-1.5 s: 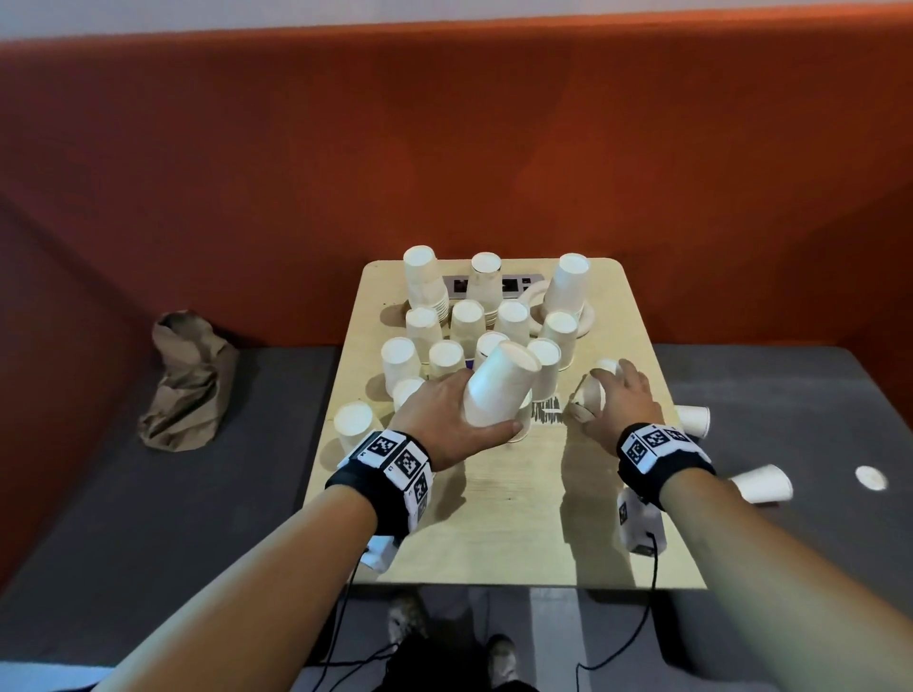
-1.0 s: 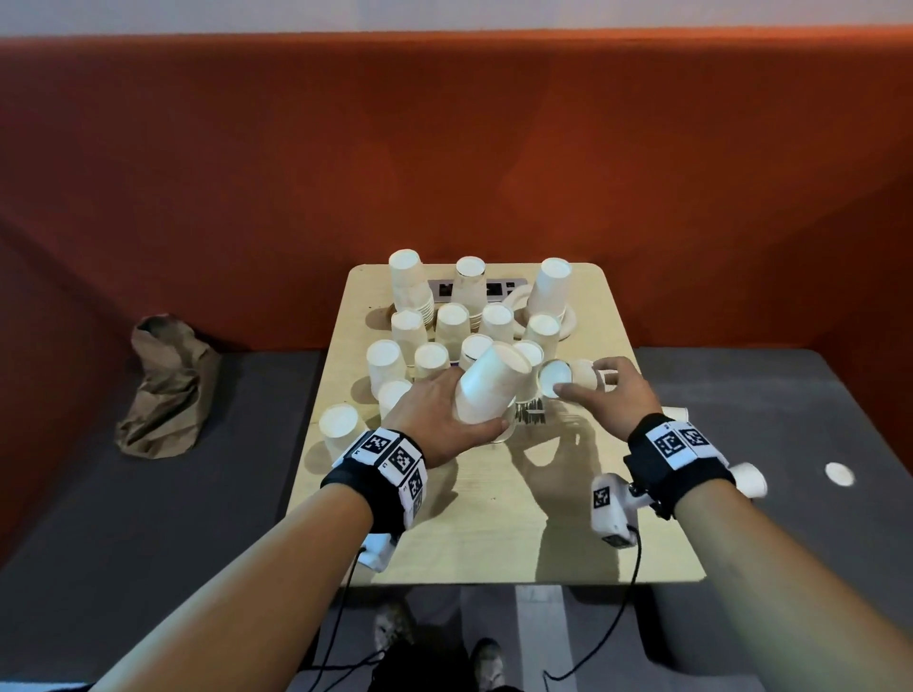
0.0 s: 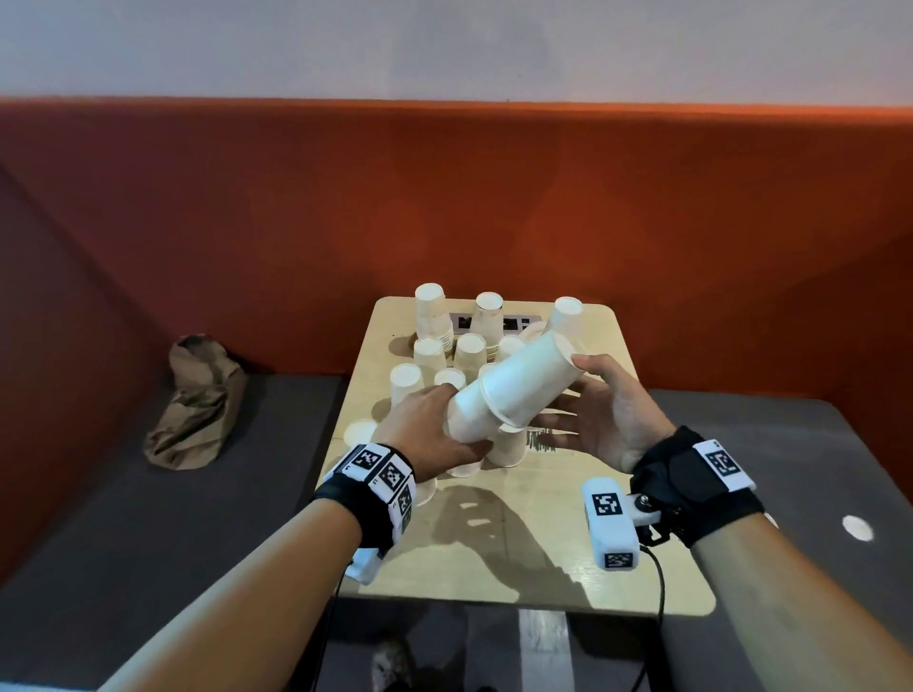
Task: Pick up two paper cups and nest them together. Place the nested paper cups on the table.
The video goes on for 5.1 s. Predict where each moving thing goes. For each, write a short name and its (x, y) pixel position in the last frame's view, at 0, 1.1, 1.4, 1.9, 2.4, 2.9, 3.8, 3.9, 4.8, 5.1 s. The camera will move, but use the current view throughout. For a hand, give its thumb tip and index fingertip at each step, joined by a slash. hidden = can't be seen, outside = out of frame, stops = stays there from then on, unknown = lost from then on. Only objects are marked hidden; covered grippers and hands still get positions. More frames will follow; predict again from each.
white paper cup: (475, 410) (431, 327) hidden hidden hidden hidden hidden hidden hidden hidden
white paper cup: (529, 378) (468, 319) (476, 289) (494, 283) (487, 308) stops
white paper cup: hidden (460, 444) (460, 444) (460, 444) (460, 444) (460, 444) (459, 445) (460, 443) (453, 347) (446, 351)
left hand: (491, 447)/(463, 414) (463, 354)/(429, 297) (427, 331)/(419, 283) (452, 309)/(458, 264) (450, 321)/(455, 284) (451, 327)/(457, 296) (426, 406)/(437, 389) (426, 405)/(437, 388) (446, 375)/(442, 336) (438, 372)/(428, 336)
right hand: (571, 363)/(532, 376) (458, 321)/(482, 285) (471, 291)/(489, 283) (484, 279)/(499, 272) (480, 299)/(488, 294) (483, 314)/(489, 298) (447, 439)/(452, 411) (449, 435)/(455, 408) (457, 338)/(476, 309) (478, 378)/(493, 348)

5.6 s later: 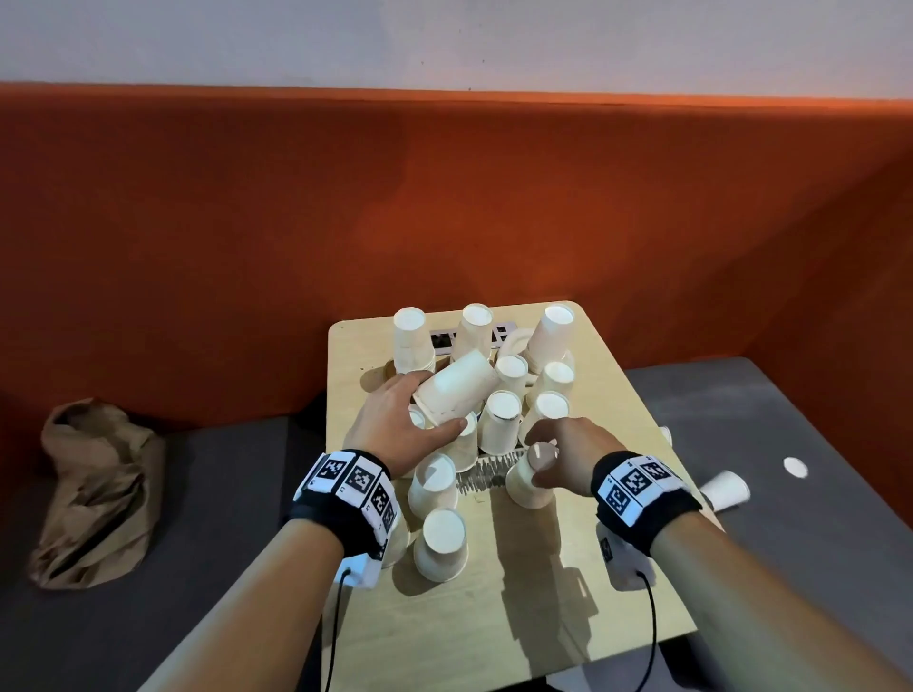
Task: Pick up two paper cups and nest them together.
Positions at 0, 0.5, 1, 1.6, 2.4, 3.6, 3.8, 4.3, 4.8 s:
white paper cup: (454, 390) (445, 372) (446, 370) (455, 360) hidden hidden hidden hidden hidden
white paper cup: (532, 477) (535, 370) (509, 345) (491, 350) (577, 301) (552, 328) (552, 337) (557, 327) (557, 327)
left hand: (464, 423)/(435, 377) (454, 407)/(426, 367) (463, 401)/(434, 345) (505, 389)/(464, 329) (557, 346)/(544, 304) (534, 358)/(523, 321) (527, 368)/(517, 330) (413, 431)/(414, 393) (416, 557)/(370, 466)
right hand: (538, 473)/(531, 446) (562, 335)/(561, 334) (544, 324)/(539, 316) (523, 321)/(531, 331) (597, 301)/(604, 287) (570, 326)/(565, 308) (563, 330)/(555, 318) (453, 461)/(446, 447) (439, 565)/(419, 526)

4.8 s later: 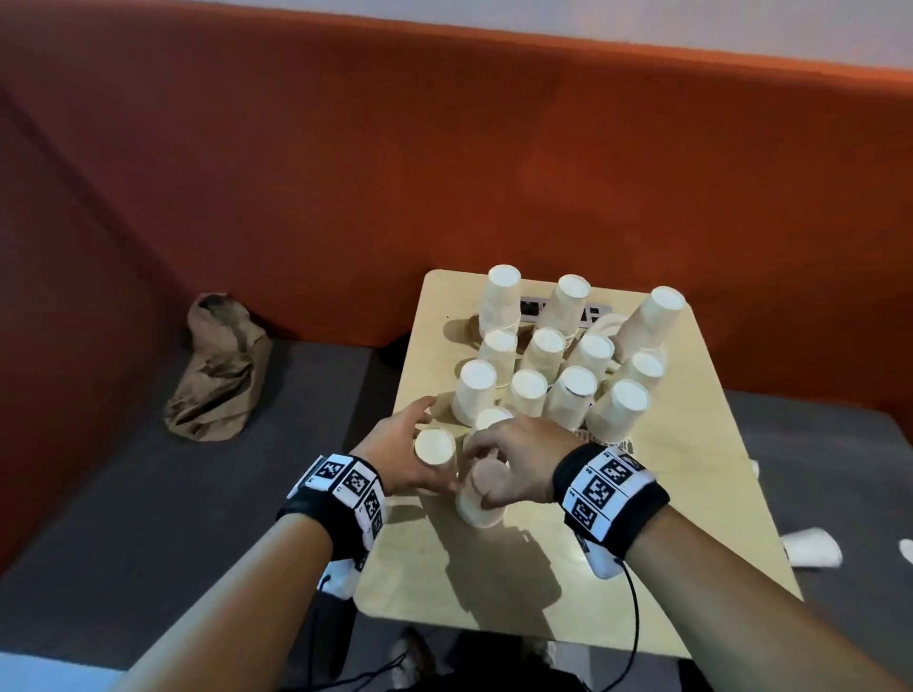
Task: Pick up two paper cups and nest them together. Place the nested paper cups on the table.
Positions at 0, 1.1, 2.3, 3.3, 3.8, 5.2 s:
white paper cup: (435, 457) (440, 352) (514, 347) hidden hidden hidden
white paper cup: (482, 492) (525, 325) (533, 310) (694, 297) (705, 288) (657, 316)
left hand: (461, 491)/(438, 402) (456, 387)/(427, 316) (530, 376)/(528, 287) (686, 331)/(673, 279) (629, 347)/(618, 303) (636, 373)/(650, 335)
right hand: (481, 503)/(470, 465) (566, 311)/(564, 276) (535, 300)/(551, 266) (698, 307)/(735, 282) (707, 299)/(734, 279) (676, 363)/(678, 339)

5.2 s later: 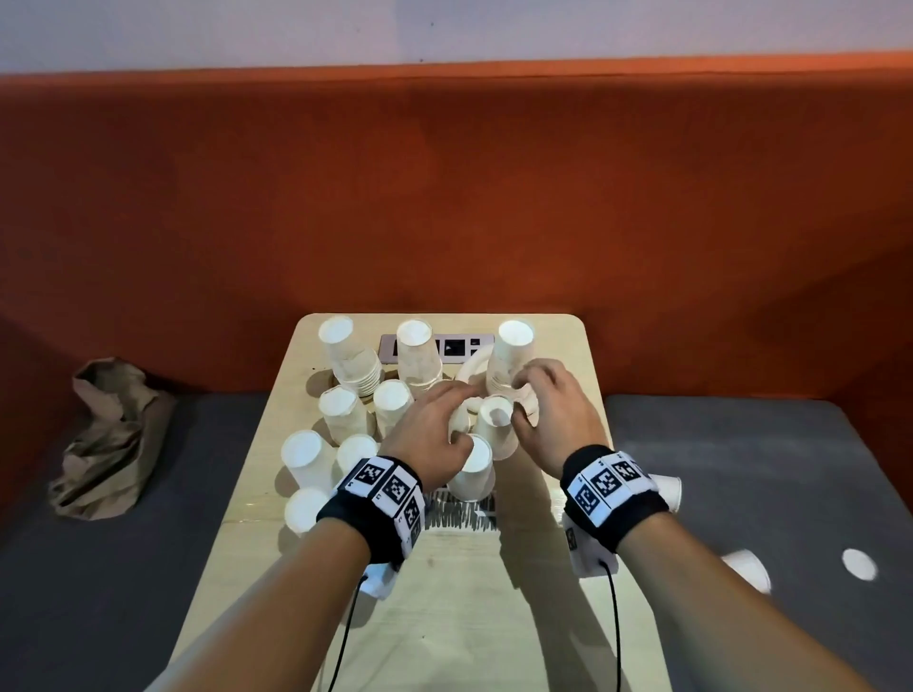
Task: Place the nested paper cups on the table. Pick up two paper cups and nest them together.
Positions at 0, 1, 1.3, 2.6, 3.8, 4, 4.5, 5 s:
white paper cup: (472, 468) (452, 433) (333, 311) outside (79, 303) (116, 304) (277, 338) (389, 309)
white paper cup: (495, 425) (513, 441) (453, 339) (156, 273) (131, 384) hidden hidden hidden
left hand: (462, 432)/(480, 386) (454, 442)/(437, 392) (314, 315)/(284, 290) outside (95, 313)/(91, 214) (111, 313)/(152, 238) (296, 319)/(328, 326) (366, 366)/(362, 322)
right hand: (515, 413)/(516, 385) (493, 452)/(514, 420) (447, 339)/(472, 324) (129, 328)/(155, 182) (93, 367)/(181, 268) (122, 355)/(193, 249) (282, 365)/(297, 300) (403, 326)/(420, 306)

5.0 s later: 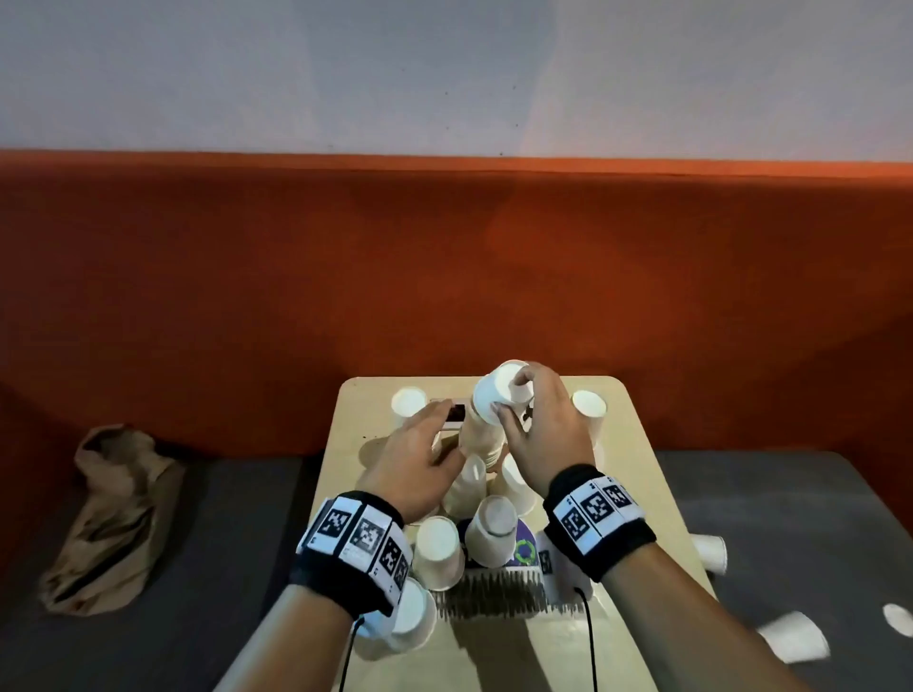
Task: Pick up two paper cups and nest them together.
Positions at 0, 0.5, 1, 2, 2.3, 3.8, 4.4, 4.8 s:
white paper cup: (502, 391) (490, 398) (483, 404) (478, 424) stops
white paper cup: hidden hidden hidden (380, 549) (379, 540) (331, 439) (344, 402) (363, 430)
white paper cup: (408, 615) (408, 615) (408, 615) (408, 615) (404, 615) (433, 469) (457, 470) (525, 406)
left hand: (465, 446)/(450, 397) (468, 449)/(479, 404) (473, 459)/(483, 409) (361, 535)/(389, 504) (379, 568)/(385, 523) (291, 466)/(278, 441) (283, 471)/(274, 404) (320, 515)/(293, 435)
right hand: (501, 404)/(518, 384) (487, 411)/(496, 393) (481, 434)/(483, 405) (393, 557)/(385, 511) (376, 647)/(386, 590) (393, 527)/(430, 470) (418, 510)/(466, 405) (518, 433)/(572, 372)

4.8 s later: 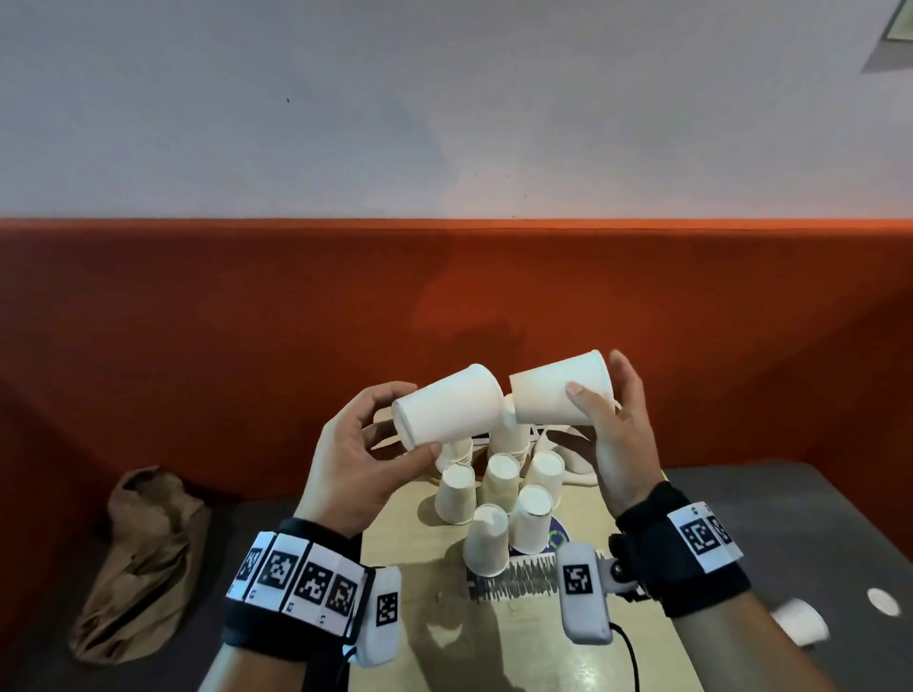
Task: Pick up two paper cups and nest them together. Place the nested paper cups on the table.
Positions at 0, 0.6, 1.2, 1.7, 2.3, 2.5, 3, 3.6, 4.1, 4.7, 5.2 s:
white paper cup: (448, 407) (503, 420) (465, 388) (533, 406) (542, 364) (528, 381) (512, 406) (519, 411) stops
white paper cup: (562, 388) (556, 416) hidden hidden hidden hidden hidden hidden hidden hidden hidden
white paper cup: (486, 539) (486, 539) (486, 539) (486, 539) (486, 539) (486, 539) (486, 539) (486, 539) (492, 540) (495, 538) (479, 486)
white paper cup: (531, 518) (531, 518) (531, 518) (531, 518) (531, 518) (531, 518) (531, 518) (531, 518) (529, 519) (532, 524) (548, 507)
left hand: (437, 455)/(417, 397) (502, 452)/(473, 398) (498, 440)/(475, 402) (521, 447)/(512, 383) (526, 423)/(505, 364) (520, 429)/(500, 377) (512, 449)/(498, 405) (507, 454)/(507, 422) (503, 512)/(496, 479) (518, 565)/(498, 523) (509, 504)/(467, 474)
right hand: (572, 388)/(598, 353) (564, 378)/(511, 399) (500, 411)/(490, 403) (540, 415)/(552, 353) (540, 375)/(565, 341) (524, 388)/(540, 367) (510, 415)/(516, 398) (524, 428)/(525, 406) (531, 514)/(523, 481) (525, 535)/(537, 499) (556, 477)/(560, 457)

